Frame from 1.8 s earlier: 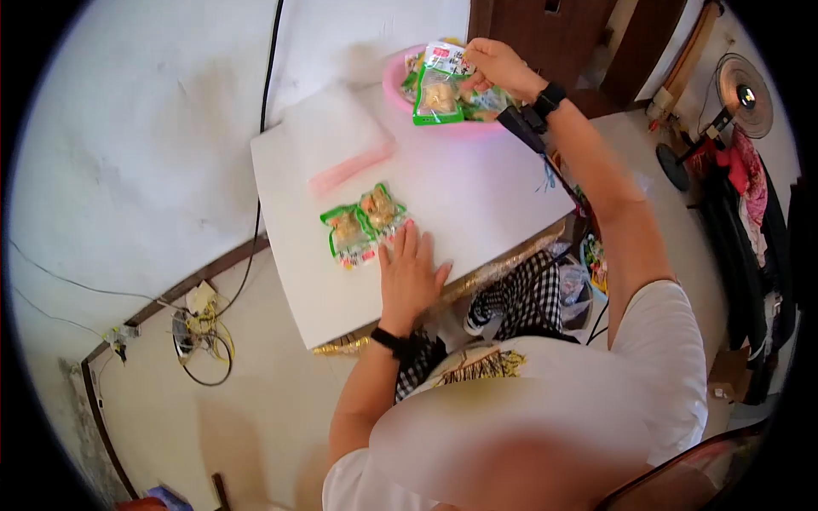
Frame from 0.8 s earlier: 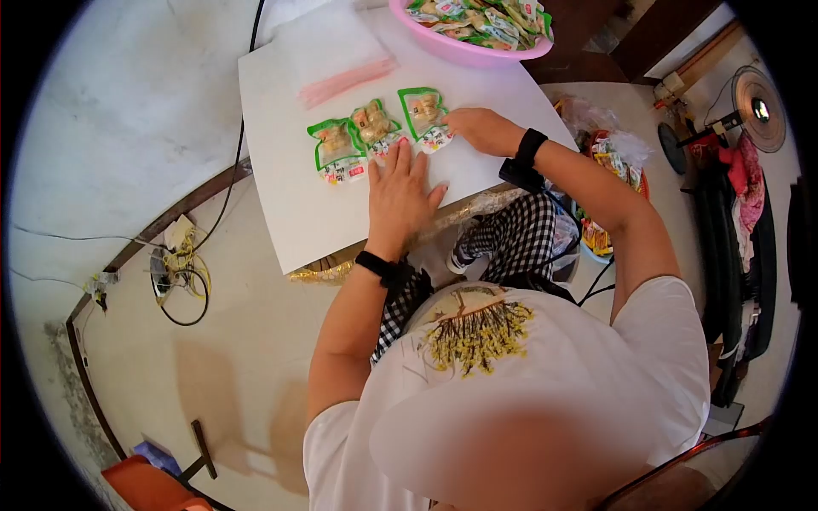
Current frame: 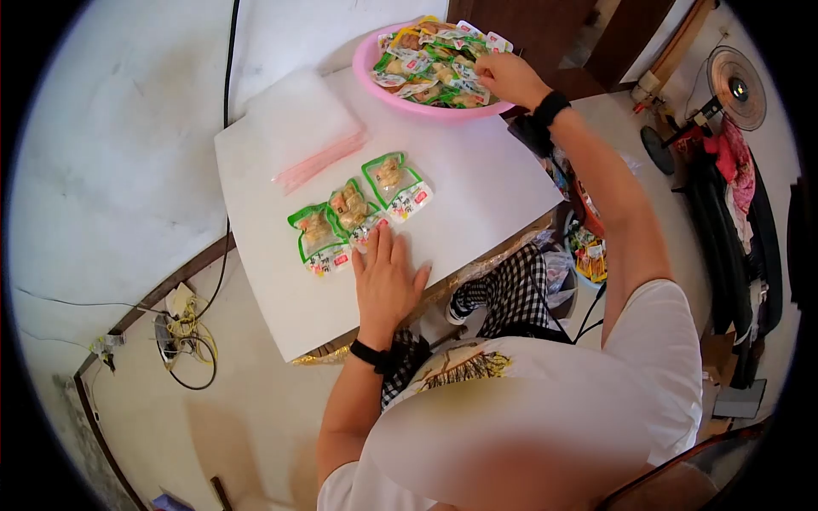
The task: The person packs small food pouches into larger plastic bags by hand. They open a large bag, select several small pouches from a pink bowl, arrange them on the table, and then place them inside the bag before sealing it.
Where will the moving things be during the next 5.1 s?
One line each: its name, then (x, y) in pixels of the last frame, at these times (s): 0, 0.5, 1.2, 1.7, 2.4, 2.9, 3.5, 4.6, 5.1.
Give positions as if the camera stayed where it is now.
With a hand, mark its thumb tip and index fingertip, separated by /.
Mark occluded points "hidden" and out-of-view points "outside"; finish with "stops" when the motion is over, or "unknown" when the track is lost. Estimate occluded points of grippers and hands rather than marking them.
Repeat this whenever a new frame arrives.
green and white snack pouch: hidden hidden hidden hidden (424, 58) (454, 181) (437, 184) (423, 209) (423, 209)
left hand: (423, 265)/(398, 238) (423, 266)/(397, 238) (422, 267)/(396, 240) (421, 266)/(395, 239) (421, 266)/(397, 240) (422, 266)/(397, 239) (418, 269)/(394, 238) (411, 288)/(388, 258) (408, 287)/(381, 263)
right hand: (479, 83)/(482, 80) (452, 77)/(450, 76) (465, 66)/(468, 65) (453, 84)/(451, 73) (464, 38)/(465, 38) (446, 149)/(443, 145) (449, 215)/(421, 182) (357, 155)/(347, 144) (344, 139)/(347, 137)

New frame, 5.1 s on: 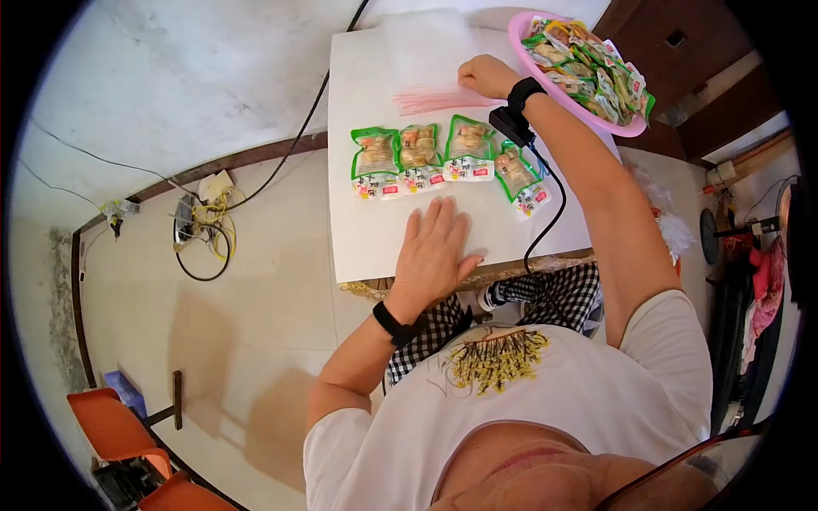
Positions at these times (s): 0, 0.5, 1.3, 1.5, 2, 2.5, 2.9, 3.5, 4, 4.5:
green and white snack pouch: (520, 179) (520, 179) (520, 179) (520, 179) (520, 179) (520, 179) (520, 179) (522, 179) (494, 188) (472, 202)
clear plastic zip bag: (431, 59) (467, 65) (653, 193) (621, 241) (632, 268) (645, 226) (615, 202) (586, 200) (579, 200) (564, 196)
left hand: (480, 254)/(462, 218) (479, 255)/(467, 221) (42, 306)/(35, 297) (152, 96)/(157, 57) (626, 257)/(642, 251) (634, 213)/(643, 204) (575, 232)/(575, 228) (533, 188)/(523, 171) (487, 208)/(488, 172) (454, 203)/(452, 181)
right hand: (463, 81)/(466, 81) (512, 63)/(514, 67) (672, 187)/(667, 180) (651, 229)/(654, 223) (649, 238)/(642, 242) (684, 192)/(683, 188) (616, 240)/(619, 231) (581, 247)/(578, 241) (581, 243)/(577, 241) (564, 239)/(562, 234)

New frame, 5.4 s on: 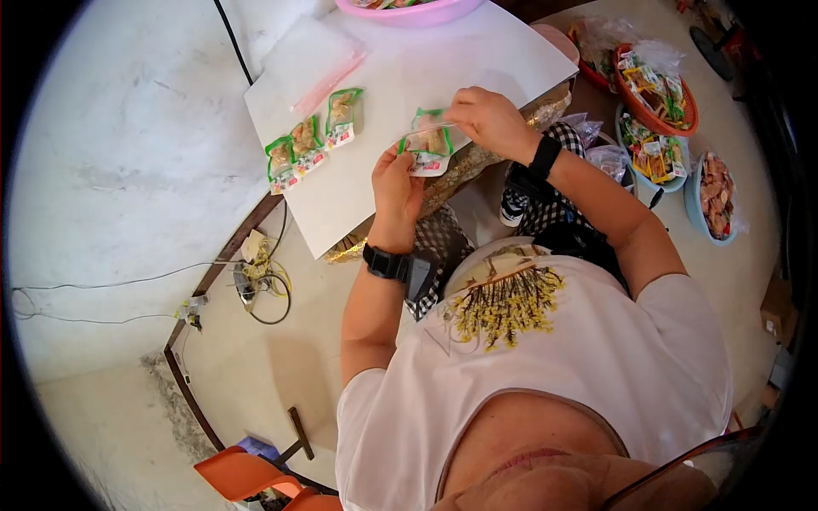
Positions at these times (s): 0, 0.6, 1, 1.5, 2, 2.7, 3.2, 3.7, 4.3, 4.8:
green and white snack pouch: (341, 118) (341, 118) (341, 118) (341, 118) (341, 118) (366, 111) (398, 151) (452, 115) (462, 105) (468, 67)
green and white snack pouch: (428, 142) (431, 126) (431, 93) (423, 69) (418, 56) stops
clear plastic zip bag: (438, 84) (446, 92) (444, 81) (445, 64) (442, 69) (436, 72) (442, 68) (450, 64) (454, 66) (454, 56)
left hand: (408, 152)/(411, 135) (428, 164)/(420, 126) (436, 125)/(434, 111) (443, 100)/(442, 98) (434, 87)/(434, 86) (377, 126)/(352, 118) (407, 153)/(383, 134) (457, 120)/(437, 107) (460, 141)/(462, 119) (473, 97)/(474, 61)
right hand: (458, 124)/(451, 119) (464, 137)/(456, 133) (466, 130)/(455, 130) (475, 120)/(470, 117) (476, 123)/(469, 121) (474, 122)/(472, 119) (468, 112)/(467, 107) (477, 108)/(477, 103) (482, 112)/(485, 108) (483, 108)/(485, 106)

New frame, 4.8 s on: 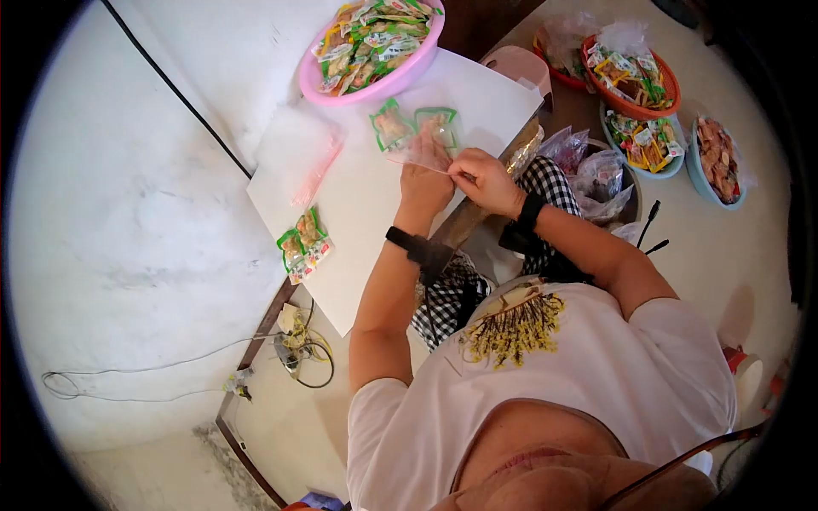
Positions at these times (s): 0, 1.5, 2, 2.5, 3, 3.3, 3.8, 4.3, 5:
green and white snack pouch: (435, 135) (410, 159) stops
green and white snack pouch: (294, 254) (299, 251) (328, 297) (386, 213) (377, 184) (376, 200) (374, 200) (374, 200) hidden
green and white snack pouch: (313, 235) (313, 235) (313, 235) (313, 235) (313, 235) (313, 235) (308, 232) (345, 291) (378, 183)
clear plastic zip bag: (417, 133) (390, 193) (381, 192) (381, 195) (378, 193) (378, 195) (375, 197) (376, 195) (382, 186)
left hand: (448, 162)/(439, 128) (295, 262)/(289, 265) (319, 304)/(319, 297) (382, 220)/(387, 212) (356, 197)/(372, 180) (385, 225)/(380, 216) (317, 241)/(300, 248) (344, 298)/(339, 280) (401, 182)/(398, 165)
right hand: (456, 177)/(457, 174) (439, 219)/(440, 214) (415, 220)/(423, 215) (403, 229)/(401, 223) (404, 237)/(404, 231) (408, 233)/(406, 229) (408, 233)/(408, 230) (406, 221)/(403, 217) (409, 235)/(405, 231)

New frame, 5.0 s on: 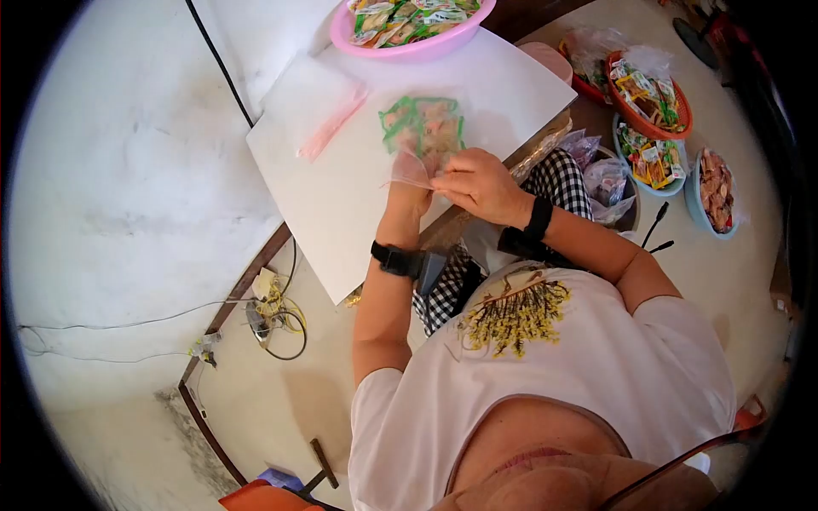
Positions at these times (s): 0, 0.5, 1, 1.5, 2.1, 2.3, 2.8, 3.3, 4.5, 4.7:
green and white snack pouch: (412, 138) (427, 134) (417, 128) (403, 131) (394, 147) (394, 147) hidden hidden hidden hidden
clear plastic zip bag: (423, 138) (427, 149) (422, 144) (417, 144) (412, 156) (411, 149) (379, 161) (403, 193) (380, 164) (382, 162)
left hand: (437, 141)/(433, 125) (452, 156)/(428, 122) (433, 157)/(412, 118) (401, 147)/(392, 149) (415, 205)/(404, 181) (398, 214)/(393, 202) (312, 154)/(313, 154) (331, 191)/(318, 190) (296, 171)/(299, 168) (294, 168)/(298, 167)
right hand: (442, 194)/(440, 188) (454, 204)/(448, 197) (456, 188)/(453, 181) (452, 192)/(451, 186) (448, 212)/(435, 204) (452, 193)/(444, 187) (416, 88)/(420, 78) (430, 133)/(442, 118) (408, 79)/(413, 86) (414, 77)/(420, 83)

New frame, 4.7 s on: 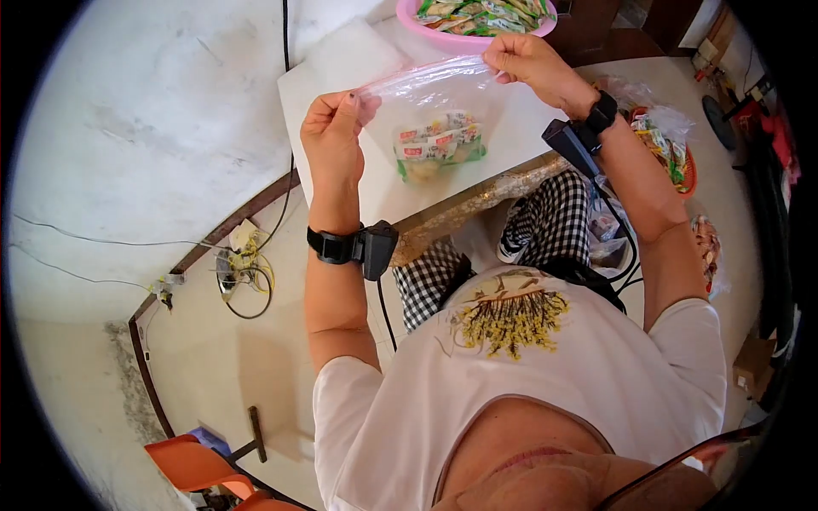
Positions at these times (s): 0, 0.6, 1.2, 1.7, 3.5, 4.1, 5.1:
clear plastic zip bag: (432, 118) (427, 127) (432, 123) (428, 119) hidden (622, 235) (610, 238)
left hand: (348, 96)/(352, 96) (364, 82)/(364, 85) (360, 89)/(362, 92) (349, 94)/(350, 97) unknown
right hand: (484, 55)/(486, 64) (388, 87)/(385, 74) (424, 73)/(432, 70) (468, 61)/(473, 59) unknown

